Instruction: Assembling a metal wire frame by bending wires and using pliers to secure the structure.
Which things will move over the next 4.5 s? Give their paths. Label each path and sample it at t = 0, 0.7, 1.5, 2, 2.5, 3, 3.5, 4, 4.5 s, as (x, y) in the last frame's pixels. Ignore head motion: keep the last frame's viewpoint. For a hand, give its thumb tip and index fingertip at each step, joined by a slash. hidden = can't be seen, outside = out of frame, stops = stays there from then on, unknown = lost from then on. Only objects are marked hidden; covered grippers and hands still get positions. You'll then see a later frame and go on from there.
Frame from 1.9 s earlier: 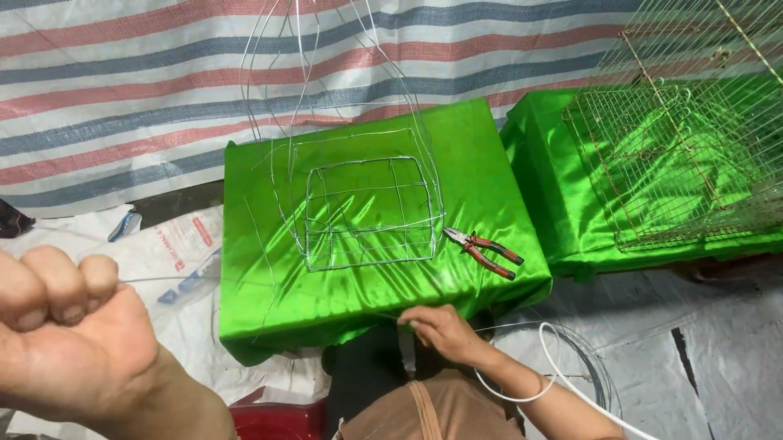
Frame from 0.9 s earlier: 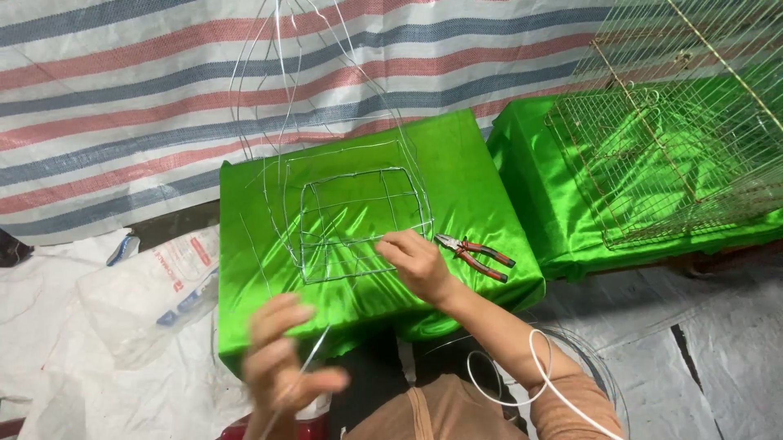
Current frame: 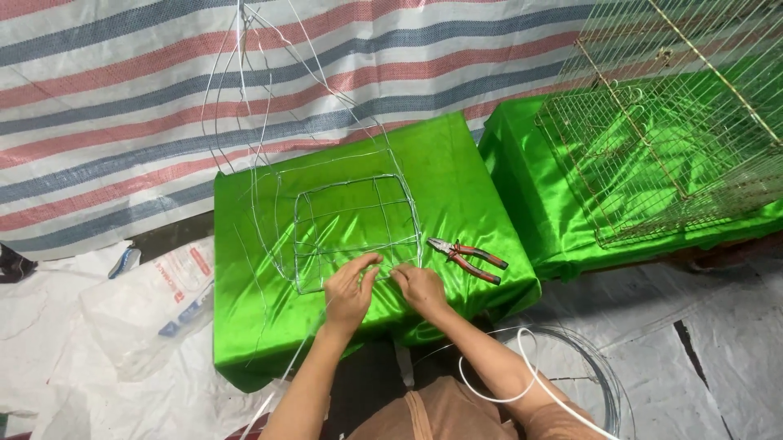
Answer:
silver wire cage frame: (340, 186) (340, 186) (346, 181) (346, 180) (345, 178) (353, 172) stops
long piece of silver wire: (308, 332) (443, 275) (428, 253) (431, 287) (448, 292) (499, 284) (485, 294) (490, 317) (503, 293)
left hand: (376, 267)/(379, 258) (391, 255)/(393, 246) (394, 247)/(400, 234) (398, 250)/(399, 242) (392, 235)/(389, 232) (399, 221)/(393, 219) (404, 229)/(402, 227) (406, 233)/(406, 230) (400, 234)/(404, 231)
right hand: (391, 276)/(394, 277) (478, 308)/(486, 312) (433, 263)/(424, 251) (446, 300)/(427, 283) (453, 304)/(442, 286) (525, 301)/(525, 274) (429, 261)/(423, 244) (436, 276)/(426, 260) (438, 277)/(432, 274)

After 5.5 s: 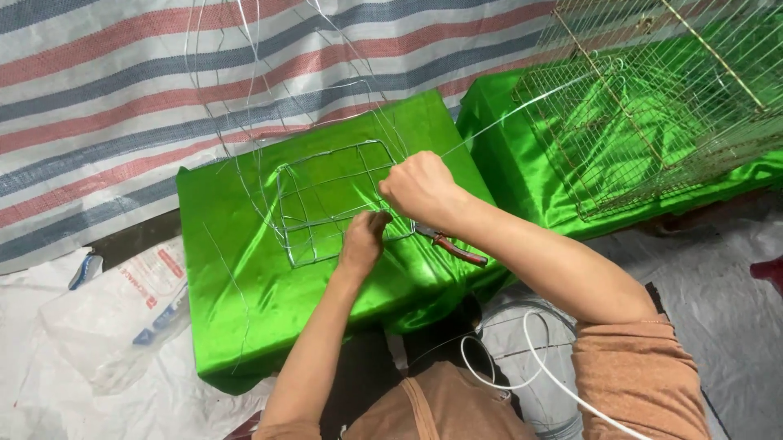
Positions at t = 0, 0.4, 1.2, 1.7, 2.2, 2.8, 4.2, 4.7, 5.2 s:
silver wire cage frame: (325, 164) (323, 167) (322, 171) (313, 173) (311, 175) (302, 172) (313, 172) (319, 175) (317, 178)
long piece of silver wire: (460, 144) (453, 148) (446, 147) (446, 156) (438, 140) (399, 126) (357, 155) (382, 145) (380, 136)
left hand: (383, 221)/(393, 221) (362, 228)/(386, 229) (394, 238)/(392, 223) (393, 235)/(394, 224) (388, 237)/(393, 228) (381, 225)/(389, 221) (386, 235)/(387, 227) (388, 229)/(388, 219) (373, 232)/(376, 223)
right hand: (397, 185)/(410, 193) (391, 191)/(411, 198) (389, 191)/(412, 195) (387, 204)/(406, 208) (379, 200)/(404, 197) (356, 187)/(357, 186) (358, 177)/(344, 150) (384, 204)/(379, 191) (449, 260)/(455, 248)

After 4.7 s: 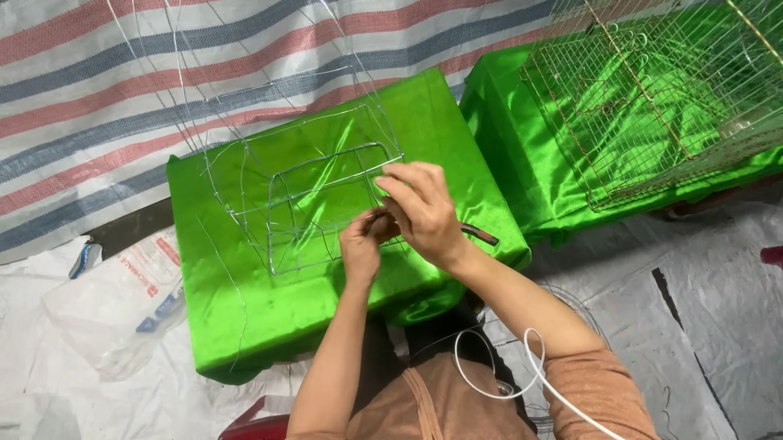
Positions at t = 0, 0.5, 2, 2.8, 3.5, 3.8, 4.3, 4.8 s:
red-handled pliers: (475, 235) (446, 229) (391, 208) (387, 206) (394, 207) (415, 236) (399, 226) (404, 232)
silver wire cage frame: (311, 161) (310, 164) (300, 167) (305, 172) (304, 174) stops
long piece of silver wire: (379, 128) (378, 117) (375, 114) (380, 130) (402, 142) (377, 128) (386, 133) (410, 149)
left hand: (387, 217)/(387, 207) (372, 221)/(375, 211) (366, 224)/(368, 205) (368, 225)/(365, 205) (368, 222)/(365, 203) (360, 222)/(363, 209) (365, 222)/(368, 212) (369, 224)/(374, 216)
right hand: (381, 194)/(375, 180) (451, 248)/(458, 235) (425, 204)/(407, 205) (419, 195)/(395, 194) (412, 209)/(397, 209) (444, 267)/(434, 248) (436, 256)/(423, 240) (438, 258)/(431, 250)

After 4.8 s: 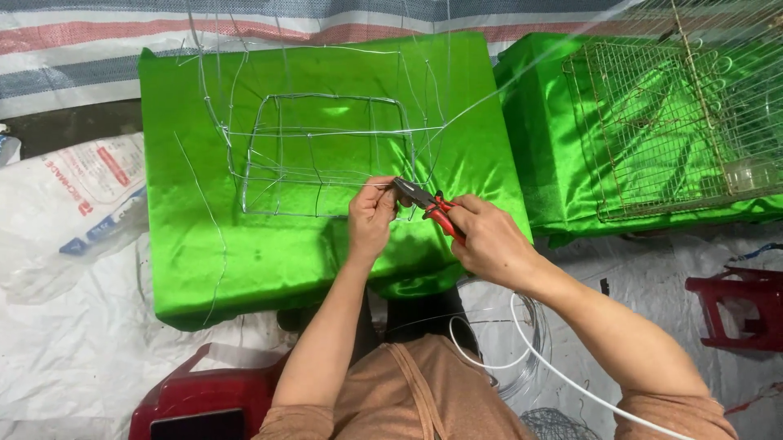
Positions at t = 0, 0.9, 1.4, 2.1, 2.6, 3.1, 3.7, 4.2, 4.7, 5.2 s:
red-handled pliers: (433, 207) (445, 197) (448, 222) (419, 230) (409, 230) (407, 231) (409, 231) (416, 241) (430, 248) (420, 242)
silver wire cage frame: (325, 120) (330, 123) (331, 124) (328, 128) (325, 127) (326, 127) (326, 129) (323, 131) (331, 137) (329, 140)
long piece of silver wire: (458, 117) (481, 142) (485, 125) (484, 147) (477, 135) (471, 136) (472, 139) (464, 129) (490, 174) (490, 177)
left hand: (391, 190)/(398, 182) (405, 196)/(414, 191) (405, 195)/(407, 187) (390, 202)/(391, 203) (372, 200)/(375, 199) (370, 201)/(373, 201) (376, 211)/(377, 207) (365, 206)/(373, 209) (383, 224)/(384, 221) (387, 223)/(391, 220)
right hand: (460, 241)/(454, 231) (484, 223)/(472, 210) (471, 265)/(449, 237) (425, 273)/(413, 243) (421, 270)/(404, 240) (416, 271)/(402, 249) (418, 273)/(405, 254) (431, 280)/(419, 253) (445, 286)/(434, 258) (426, 278)/(418, 252)

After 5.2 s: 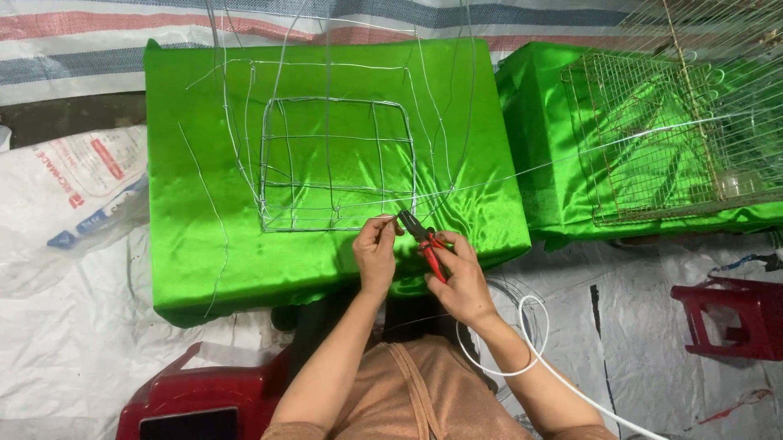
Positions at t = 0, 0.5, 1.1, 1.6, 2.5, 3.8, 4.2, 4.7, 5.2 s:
red-handled pliers: (425, 241) (434, 230) (431, 234) (430, 231) (438, 221) (491, 215) (470, 201) (484, 216) (484, 216)
long piece of silver wire: (495, 178) (514, 183) (500, 143) (499, 143) (493, 140) (501, 165) (492, 152) (458, 178) (512, 158)
left hand: (392, 222)/(397, 218) (398, 223)/(400, 212) (399, 219)/(399, 208) (399, 219)/(400, 210) (396, 216)/(399, 220) (404, 212)/(411, 202) (402, 213)/(407, 204) (410, 214)/(418, 201) (412, 217)/(421, 205)
right hand: (430, 277)/(422, 251) (456, 252)/(452, 242) (431, 272)/(432, 245) (432, 265)/(432, 243) (469, 232)/(455, 214) (509, 245)/(506, 232) (462, 228)/(465, 214) (406, 207)/(422, 215) (421, 203)/(417, 209)

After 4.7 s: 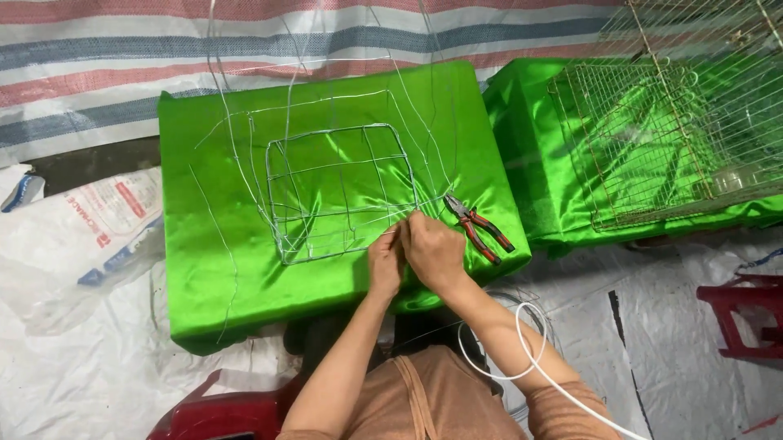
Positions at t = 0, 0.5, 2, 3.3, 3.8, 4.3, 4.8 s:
silver wire cage frame: (338, 156) (337, 160) (336, 154) (337, 154) (359, 154) (373, 151) (368, 141)
long piece of silver wire: (448, 193) (498, 170) (489, 141) (476, 126) (394, 183) (389, 158) (374, 156)
left hand: (405, 230)/(412, 218) (408, 233)/(415, 221) (402, 221)/(405, 230) (411, 245)/(405, 230) (402, 198)/(397, 201) (395, 151)/(403, 147) (380, 131)/(390, 133)
right hand: (400, 224)/(416, 231) (414, 219)/(411, 225) (412, 214)/(412, 218) (415, 215)/(418, 222) (409, 230)/(407, 227) (391, 222)/(390, 203) (384, 229)/(376, 212)

